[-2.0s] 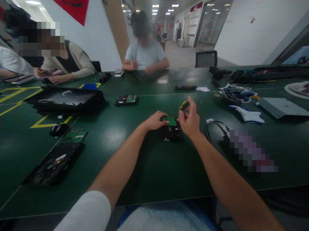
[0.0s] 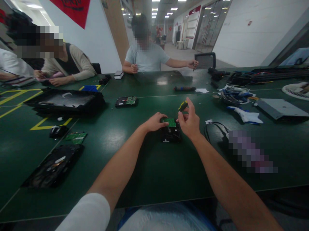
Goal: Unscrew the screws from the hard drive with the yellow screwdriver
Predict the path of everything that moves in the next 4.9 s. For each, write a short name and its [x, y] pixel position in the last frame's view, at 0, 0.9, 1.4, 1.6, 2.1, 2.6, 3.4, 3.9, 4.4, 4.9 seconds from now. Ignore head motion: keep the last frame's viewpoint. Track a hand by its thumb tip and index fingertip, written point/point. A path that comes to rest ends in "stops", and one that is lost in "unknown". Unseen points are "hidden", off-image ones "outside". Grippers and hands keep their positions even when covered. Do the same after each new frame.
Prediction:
yellow and black screwdriver: [182, 108] [182, 108] [182, 108] [183, 108] [182, 108] [183, 108] [182, 108] [192, 106] [190, 121] hidden
right hand: [179, 112]/[187, 98] [178, 113]/[186, 99] [178, 113]/[186, 99] [180, 112]/[188, 98] [179, 112]/[186, 99] [181, 112]/[188, 98] [179, 113]/[187, 98] [185, 109]/[197, 96] [191, 113]/[192, 110] [187, 117]/[184, 116]

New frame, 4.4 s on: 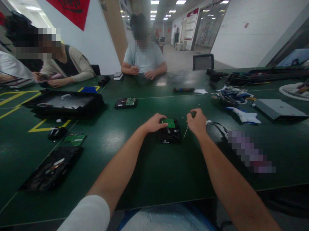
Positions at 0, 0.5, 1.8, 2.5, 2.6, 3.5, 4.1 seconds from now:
yellow and black screwdriver: [190, 122] hidden [195, 138] [186, 129] [186, 129] [181, 121] [182, 121]
right hand: [190, 113]/[191, 111] [186, 118]/[183, 116] [186, 117]/[185, 118] [177, 119]/[176, 119] stops

